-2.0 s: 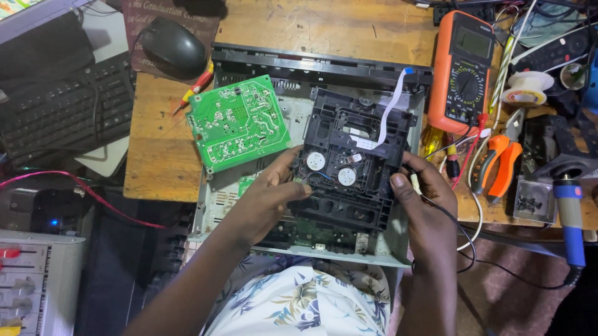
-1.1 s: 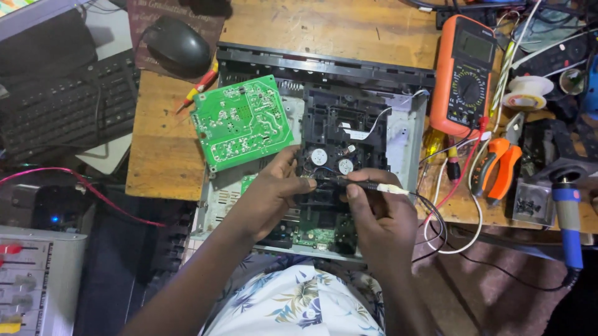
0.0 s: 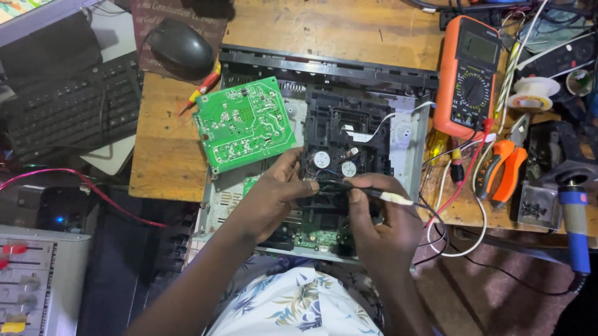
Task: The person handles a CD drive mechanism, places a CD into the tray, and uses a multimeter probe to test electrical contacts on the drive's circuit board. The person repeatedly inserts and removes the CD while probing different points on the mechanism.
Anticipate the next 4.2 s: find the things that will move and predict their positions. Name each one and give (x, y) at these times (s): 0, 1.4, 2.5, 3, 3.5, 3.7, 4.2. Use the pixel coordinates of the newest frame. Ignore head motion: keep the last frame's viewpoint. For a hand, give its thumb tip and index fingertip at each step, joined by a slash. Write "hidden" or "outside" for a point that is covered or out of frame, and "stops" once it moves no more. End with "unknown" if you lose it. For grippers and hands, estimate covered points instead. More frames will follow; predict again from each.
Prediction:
black CD drive mechanism: (348, 152) (348, 155) (355, 154) (371, 152) stops
black multimeter probe with white tape: (376, 193) (411, 177) (417, 179) (442, 183) (429, 192) (452, 190) (438, 190)
left hand: (317, 184)/(317, 149) (310, 191)/(310, 158) (320, 195)/(319, 152) (321, 204)/(323, 156) stops
right hand: (359, 190)/(355, 184) (395, 177)/(397, 166) (405, 180)/(402, 172) (420, 182)/(416, 174) (408, 190)/(406, 184) (430, 190)/(429, 186) (417, 188)/(413, 185)

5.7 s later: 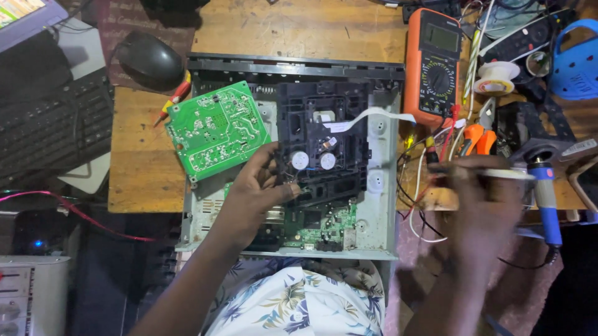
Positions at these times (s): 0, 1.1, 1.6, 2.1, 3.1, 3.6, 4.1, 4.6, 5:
black multimeter probe with white tape: (481, 173) (410, 169) (390, 151) (391, 156) (395, 154) (399, 153) (391, 152) (389, 158) (408, 159)
right hand: (453, 169)/(461, 163) (390, 164)/(393, 155) (368, 148)/(374, 142) (371, 151)/(376, 147) (378, 148)/(385, 146) (386, 147)/(393, 147) (377, 147)/(382, 146) (371, 149)/(378, 149) (391, 149)/(397, 146)

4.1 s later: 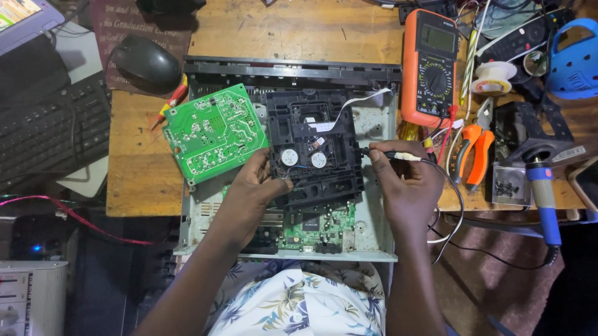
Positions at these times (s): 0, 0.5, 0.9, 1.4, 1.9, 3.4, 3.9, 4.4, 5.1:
black multimeter probe with white tape: (388, 154) (385, 160) (404, 161) (382, 172) (437, 167) (433, 168) (422, 177) (438, 173) (393, 170)
right hand: (373, 149)/(378, 148) (367, 151)/(374, 150) (387, 151)/(393, 148) (370, 164)/(365, 167) (418, 151)/(422, 149) (413, 174)/(420, 173) (409, 175)/(414, 173) (428, 165)/(432, 166) (377, 167)/(373, 161)

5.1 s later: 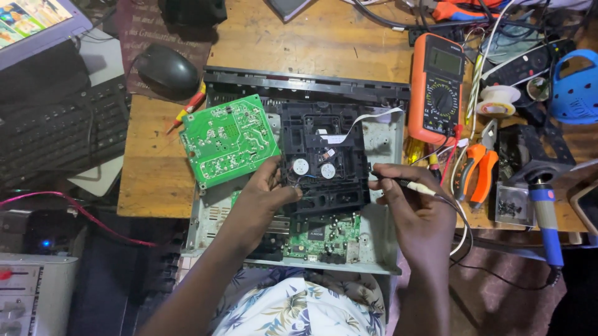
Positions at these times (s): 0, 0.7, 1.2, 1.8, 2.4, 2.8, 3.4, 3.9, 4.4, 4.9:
black CD drive mechanism: (324, 159) (331, 159) (349, 166) (351, 165) (350, 166) (350, 165) (352, 166) (350, 165) (342, 157) (312, 141)
black multimeter probe with white tape: (402, 182) (431, 183) (407, 140) (415, 147) (414, 144) (410, 145) (424, 143) (440, 143) (481, 156) (462, 187)
left hand: (292, 197)/(287, 161) (302, 198)/(296, 155) (312, 210)/(308, 162) (313, 210)/(304, 159) (314, 210)/(307, 160) (313, 209)/(311, 162) (314, 210)/(311, 164) (313, 209)/(307, 160) (311, 208)/(302, 160) (292, 193)/(284, 148)
right hand: (386, 179)/(382, 172) (409, 173)/(399, 161) (393, 132)/(391, 129) (403, 140)/(401, 136) (408, 139)/(403, 133) (401, 138)/(395, 135) (420, 139)/(416, 133) (436, 137)/(434, 130) (483, 148)/(480, 143) (455, 180)/(458, 176)

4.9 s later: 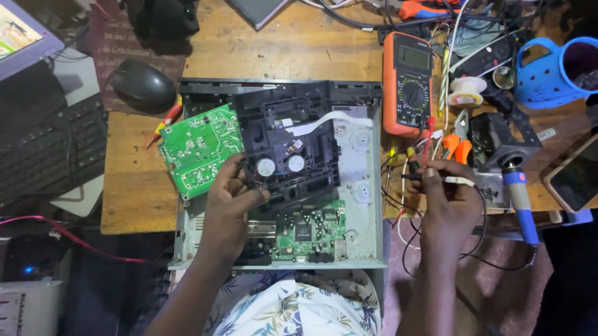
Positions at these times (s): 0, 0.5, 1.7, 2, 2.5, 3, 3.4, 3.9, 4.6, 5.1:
black CD drive mechanism: (288, 145) (282, 139) (351, 179) (351, 175) (346, 209) (312, 165) (317, 188) (313, 160) (318, 166) (323, 176)
black multimeter probe with white tape: (435, 178) (421, 183) (428, 176) (426, 177) (412, 165) (402, 168) (395, 179) (386, 192) (383, 177) (387, 174)
left hand: (271, 197)/(260, 153) (264, 200)/(252, 154) (306, 222)/(339, 201) (303, 206)/(317, 185) (270, 190)/(283, 154) (258, 173)/(274, 157) (259, 180)/(281, 161) (252, 173)/(272, 161) (254, 172)/(275, 159) (260, 175)/(285, 171)
right hand: (429, 172)/(431, 168) (412, 177)/(412, 171) (420, 179)/(409, 154) (403, 186)/(405, 165) (399, 178)/(383, 157) (372, 166)/(361, 155) (340, 194)/(333, 176) (351, 202)/(354, 179) (358, 177)/(362, 160) (355, 182)/(359, 168)

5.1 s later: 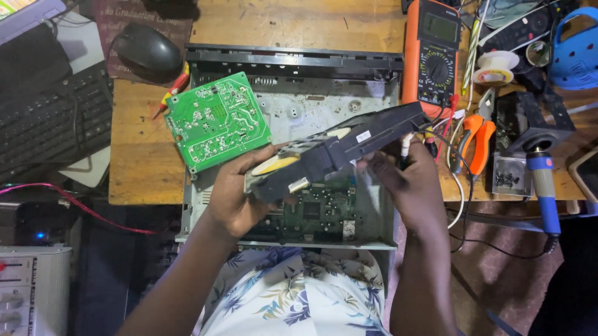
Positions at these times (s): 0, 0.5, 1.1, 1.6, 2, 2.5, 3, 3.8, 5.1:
black CD drive mechanism: (336, 151) (340, 118) (351, 101) (340, 130) (325, 128) (327, 127) (326, 130) (334, 129) (337, 136)
black multimeter probe with white tape: (405, 151) (437, 164) (429, 178) (407, 182) (440, 192) (372, 205) (383, 208) (414, 192) (414, 192)
left hand: (270, 149)/(296, 146) (250, 128)/(294, 142) (350, 184)/(345, 164) (339, 182)/(343, 178) (334, 193)/(344, 178) (335, 187)/(330, 207) (345, 199)/(331, 211) (347, 183)/(339, 193) (354, 183)/(340, 181)
right hand: (370, 159)/(374, 144) (391, 165)/(403, 145) (386, 153)/(411, 142) (378, 167)/(383, 148) (387, 179)/(377, 172) (344, 197)/(357, 198) (343, 202)/(349, 193) (378, 187)/(375, 182) (381, 190)/(375, 182)

